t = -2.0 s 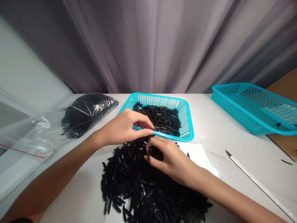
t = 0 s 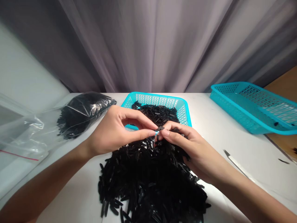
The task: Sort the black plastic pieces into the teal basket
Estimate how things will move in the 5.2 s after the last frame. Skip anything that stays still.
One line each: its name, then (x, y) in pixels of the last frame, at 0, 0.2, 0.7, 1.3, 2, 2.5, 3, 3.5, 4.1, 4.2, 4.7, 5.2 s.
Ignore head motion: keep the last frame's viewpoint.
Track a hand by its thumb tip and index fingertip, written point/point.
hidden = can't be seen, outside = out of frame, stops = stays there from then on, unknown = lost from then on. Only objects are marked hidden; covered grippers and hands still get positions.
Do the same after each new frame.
left hand: (154, 133)/(157, 129) (156, 132)/(158, 129) (154, 135)/(158, 131) (168, 147)/(169, 143) (159, 124)/(160, 124) (159, 123)/(159, 124) (160, 127)/(159, 120) (166, 136)/(163, 131) (164, 136)/(160, 111) (163, 135)/(159, 110) (159, 129)/(156, 105) (160, 127)/(156, 108)
right hand: (161, 130)/(161, 141) (161, 130)/(161, 141) (162, 130)/(162, 141) (159, 129)/(162, 140) (163, 125)/(167, 135) (163, 125)/(166, 137) (163, 125)/(166, 136) (162, 125)/(165, 135) (163, 124)/(161, 130) (163, 124)/(161, 130) (160, 128)/(163, 135) (159, 128)/(161, 136)

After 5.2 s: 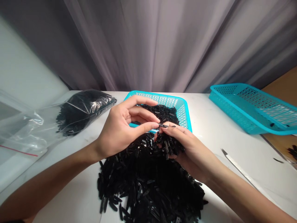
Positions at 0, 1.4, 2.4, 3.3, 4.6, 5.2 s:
left hand: (160, 124)/(157, 105) (157, 125)/(159, 123) (155, 127)/(159, 129) (152, 124)/(154, 123) (157, 128)/(157, 125) (157, 127)/(157, 124)

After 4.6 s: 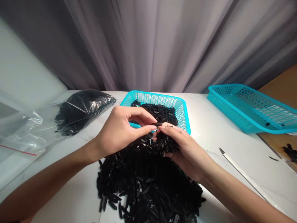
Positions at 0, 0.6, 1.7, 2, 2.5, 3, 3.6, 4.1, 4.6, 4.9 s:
left hand: (156, 127)/(157, 124) (156, 126)/(156, 122) (159, 125)/(157, 126) (156, 121)/(154, 122) (165, 154)/(167, 139) (161, 132)/(162, 129) (161, 133)/(159, 129) (161, 134)/(159, 130) (159, 132)/(158, 129) (152, 119)/(152, 106)
right hand: (159, 124)/(160, 133) (158, 124)/(160, 134) (158, 125)/(159, 135) (158, 125)/(159, 135) (164, 121)/(163, 130) stops

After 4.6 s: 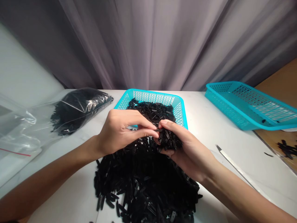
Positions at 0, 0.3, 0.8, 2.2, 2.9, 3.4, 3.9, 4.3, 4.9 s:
left hand: (156, 130)/(154, 127) (149, 117)/(149, 104) (157, 132)/(158, 129) (153, 124)/(158, 121) (154, 126)/(158, 123) (154, 127)/(157, 121) (157, 128)/(158, 117) (157, 128)/(157, 117) (159, 129)/(157, 129)
right hand: (161, 120)/(160, 129) (162, 118)/(161, 127) (161, 118)/(161, 127) (159, 122)/(156, 125) (159, 122)/(156, 125) (158, 122)/(156, 125) (158, 123)/(156, 125) (159, 123)/(158, 126) (159, 123)/(158, 127)

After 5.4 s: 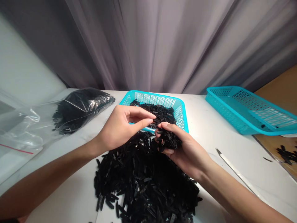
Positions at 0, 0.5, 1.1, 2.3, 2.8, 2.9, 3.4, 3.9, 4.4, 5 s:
handful of black plastic pieces: (169, 139) (169, 140) (169, 140) (169, 141) (171, 140) (171, 140) (169, 141) (168, 142) (157, 153) (152, 155)
thin black plastic piece: hidden hidden hidden (158, 127) (158, 125) (158, 124) (159, 116) (165, 128) (168, 134) hidden
left hand: (154, 120)/(156, 118) (155, 120)/(157, 119) (157, 120)/(158, 121) (157, 127)/(159, 127) (155, 124)/(157, 122) (155, 123)/(157, 120) (154, 118)/(154, 114) (161, 129)/(160, 126) (161, 134)/(163, 133) unknown
right hand: (161, 123)/(159, 126) (161, 123)/(159, 126) (161, 124)/(158, 127) (161, 125)/(159, 128) (164, 122)/(162, 126) (164, 122)/(162, 126) (161, 123)/(158, 127) (162, 125)/(159, 128) (149, 135)/(148, 140) (142, 139)/(143, 145)

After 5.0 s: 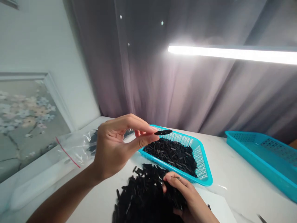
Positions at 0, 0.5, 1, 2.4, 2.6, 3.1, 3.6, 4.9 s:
handful of black plastic pieces: (175, 196) (173, 195) (173, 194) (177, 190) (181, 190) (186, 186) (186, 187) (186, 189)
thin black plastic piece: (163, 133) (152, 127) (156, 131) hidden hidden hidden hidden hidden
thin black plastic piece: hidden hidden hidden hidden hidden hidden (182, 172) (187, 182)
left hand: (159, 137)/(157, 134) (147, 127)/(144, 126) (150, 132)/(147, 133) (174, 162)/(173, 156) (173, 191)/(177, 185) (175, 180)/(180, 182) (180, 175)/(178, 169) (182, 186)/(180, 179)
right hand: (165, 173)/(165, 182) (165, 173)/(164, 183) (164, 173)/(164, 183) (170, 170)/(167, 175) (174, 169)/(172, 174) (177, 166)/(177, 171) (178, 167)/(176, 171) (176, 168)/(174, 172)

